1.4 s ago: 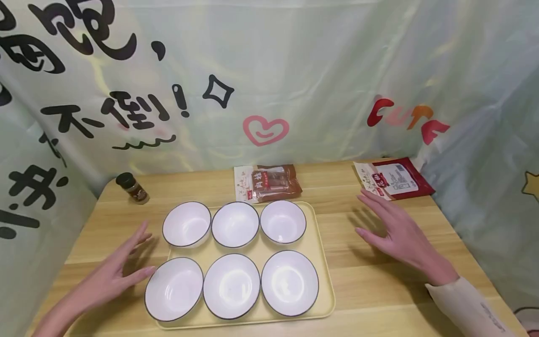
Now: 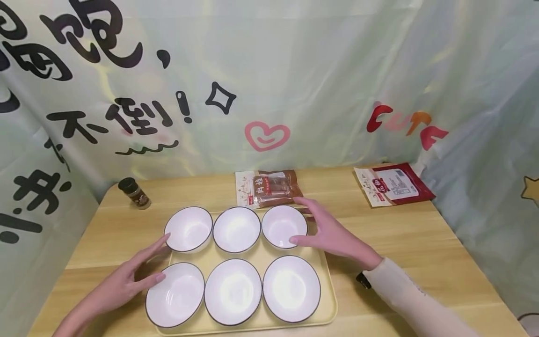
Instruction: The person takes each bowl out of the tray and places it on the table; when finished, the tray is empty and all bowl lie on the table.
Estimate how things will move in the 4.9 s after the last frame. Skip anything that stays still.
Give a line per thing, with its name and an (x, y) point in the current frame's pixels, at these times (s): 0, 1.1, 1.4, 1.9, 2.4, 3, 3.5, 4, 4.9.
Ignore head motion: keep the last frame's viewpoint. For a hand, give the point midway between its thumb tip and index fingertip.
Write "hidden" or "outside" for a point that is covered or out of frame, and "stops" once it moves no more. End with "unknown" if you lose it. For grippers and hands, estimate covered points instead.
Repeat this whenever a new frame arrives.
white bowl with dark rim: (284, 227) (283, 227) (282, 226) (284, 225) (290, 219) (308, 217) (339, 213) (342, 212) (336, 212)
right hand: (297, 217) (283, 227) (283, 228) (285, 225) (293, 219) (312, 217) (340, 212) (345, 210) (338, 209)

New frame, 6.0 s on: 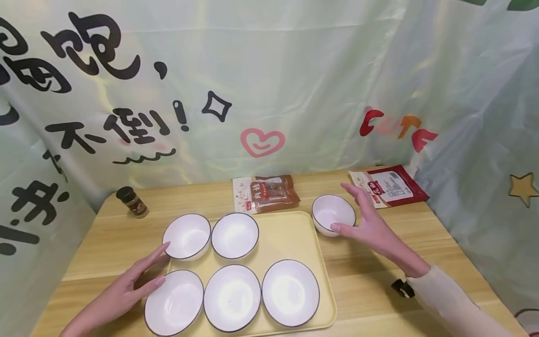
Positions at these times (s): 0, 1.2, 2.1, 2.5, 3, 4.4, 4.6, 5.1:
white bowl with dark rim: (291, 293) (291, 293) (290, 293) (290, 293) (301, 277) (353, 225) (365, 218) (383, 207)
right hand: (342, 205) (299, 274) (294, 295) (294, 295) (305, 279) (358, 224) (371, 216) (389, 203)

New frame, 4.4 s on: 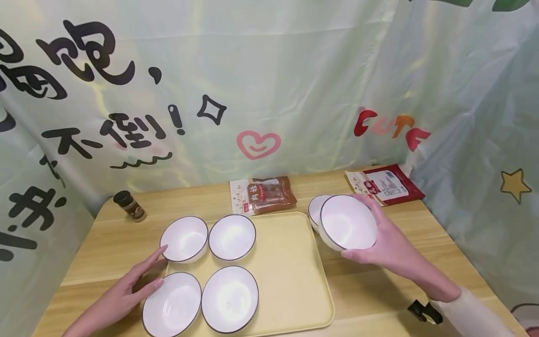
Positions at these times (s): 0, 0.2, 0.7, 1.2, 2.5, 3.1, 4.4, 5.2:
white bowl with dark rim: (348, 224) (360, 217) (378, 206) (382, 206) (375, 213) stops
right hand: (353, 223) (366, 214) (384, 202) (388, 203) (384, 212) (380, 211) (387, 194) (355, 185)

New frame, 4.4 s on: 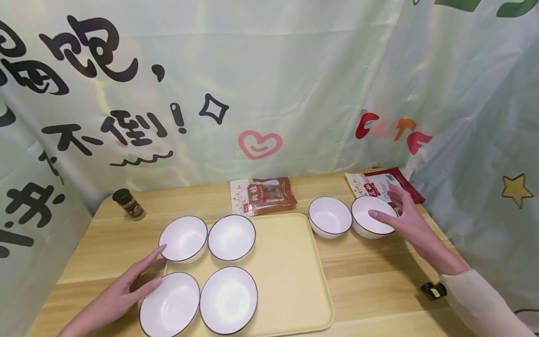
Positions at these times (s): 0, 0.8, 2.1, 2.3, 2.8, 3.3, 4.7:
white bowl with dark rim: (232, 238) (232, 238) (232, 238) (232, 238) (231, 238) (231, 237) (245, 225)
right hand: (388, 196) (356, 187) (253, 215) (244, 223) (232, 233) (231, 236) (247, 226)

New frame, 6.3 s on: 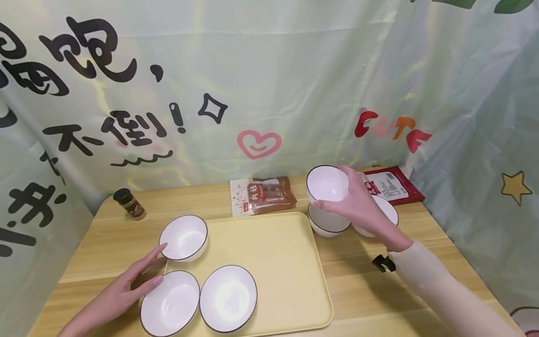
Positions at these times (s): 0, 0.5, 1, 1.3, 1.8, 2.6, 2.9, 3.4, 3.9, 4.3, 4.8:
white bowl with dark rim: (328, 186) (363, 180) (394, 180) (408, 185) (417, 194) (419, 209) stops
right hand: (333, 183) (370, 176) (403, 176) (417, 181) (428, 189) (427, 205) (424, 207) (421, 207) (421, 206) (427, 202) (426, 190)

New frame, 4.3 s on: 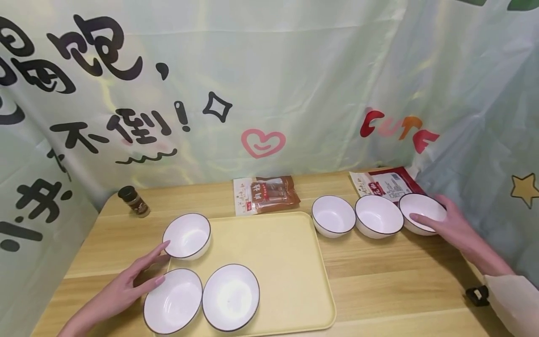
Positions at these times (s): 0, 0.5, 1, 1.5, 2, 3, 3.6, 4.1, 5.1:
white bowl with dark rim: (231, 297) (231, 297) (231, 297) (231, 297) (231, 297) (231, 297) (230, 297) (230, 298) (246, 276)
right hand: (434, 204) (433, 192) (396, 186) (352, 191) (299, 214) (235, 286) (232, 300) (233, 301) (249, 278)

